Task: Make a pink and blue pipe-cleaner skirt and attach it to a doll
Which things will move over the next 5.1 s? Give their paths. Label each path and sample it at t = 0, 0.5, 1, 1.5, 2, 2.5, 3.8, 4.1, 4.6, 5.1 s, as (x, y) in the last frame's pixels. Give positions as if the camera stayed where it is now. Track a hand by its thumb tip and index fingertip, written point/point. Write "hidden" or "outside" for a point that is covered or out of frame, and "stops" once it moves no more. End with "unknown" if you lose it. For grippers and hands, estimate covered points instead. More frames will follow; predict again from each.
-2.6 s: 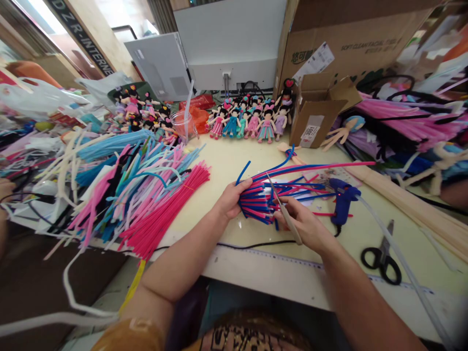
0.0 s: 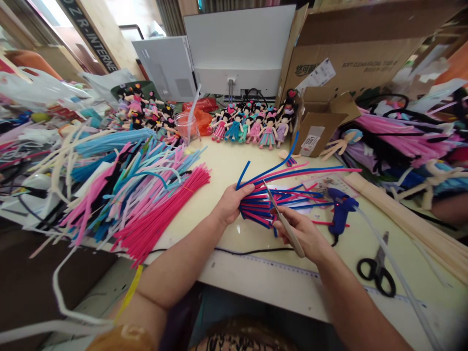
right hand: (272, 222)/(269, 214) (269, 220)/(268, 214) (268, 222)/(269, 214) (270, 219)/(269, 215) (269, 221)/(268, 216) (269, 220)/(269, 218) (277, 222)/(278, 223) (276, 220)/(276, 222) stops

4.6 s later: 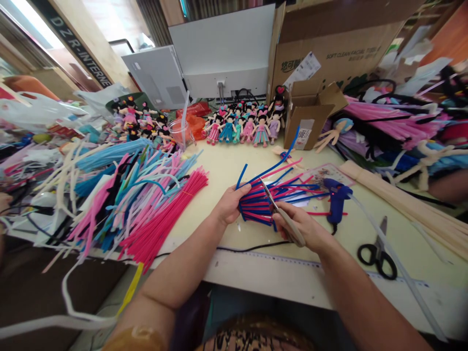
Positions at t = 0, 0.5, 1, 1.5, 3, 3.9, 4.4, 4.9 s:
pink and blue pipe-cleaner skirt: (255, 202) (255, 202) (255, 201) (255, 203) (255, 204) (257, 204) (253, 195) (255, 190)
large grey-handled scissors: (280, 212) (279, 212) (279, 212) (281, 213) (280, 213) (283, 208) (279, 198) (280, 198)
left hand: (253, 185)/(254, 187) (252, 184)/(253, 186) (250, 182)/(251, 186) (252, 184)/(255, 188) (240, 176)/(260, 188) (251, 185)/(257, 186) (243, 181)/(253, 178) (246, 186)/(248, 174)
right hand: (271, 215)/(273, 216) (269, 214)/(271, 216) (268, 214)/(271, 215) (270, 213)/(270, 214) (270, 214)/(273, 216) (272, 208)/(272, 210) (281, 207)/(281, 199) (282, 203)/(279, 199)

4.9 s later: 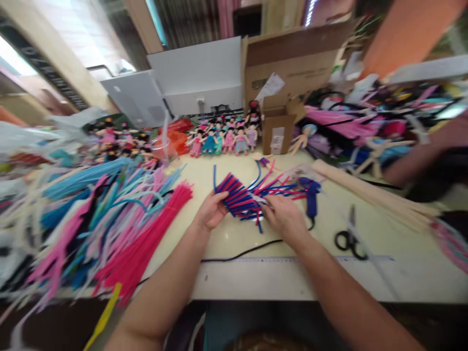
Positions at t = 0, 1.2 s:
pink and blue pipe-cleaner skirt: (237, 197) (228, 195)
right hand: (262, 205)/(261, 203) (406, 177)/(440, 173)

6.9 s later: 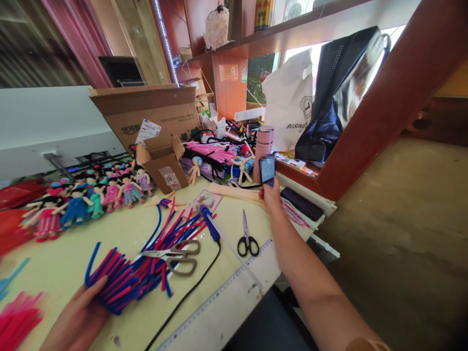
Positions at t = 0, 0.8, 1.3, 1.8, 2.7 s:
right hand: (263, 186)/(274, 177) (263, 185)/(273, 175) (263, 176)/(275, 166) (259, 179)/(271, 171) (254, 177)/(265, 167)

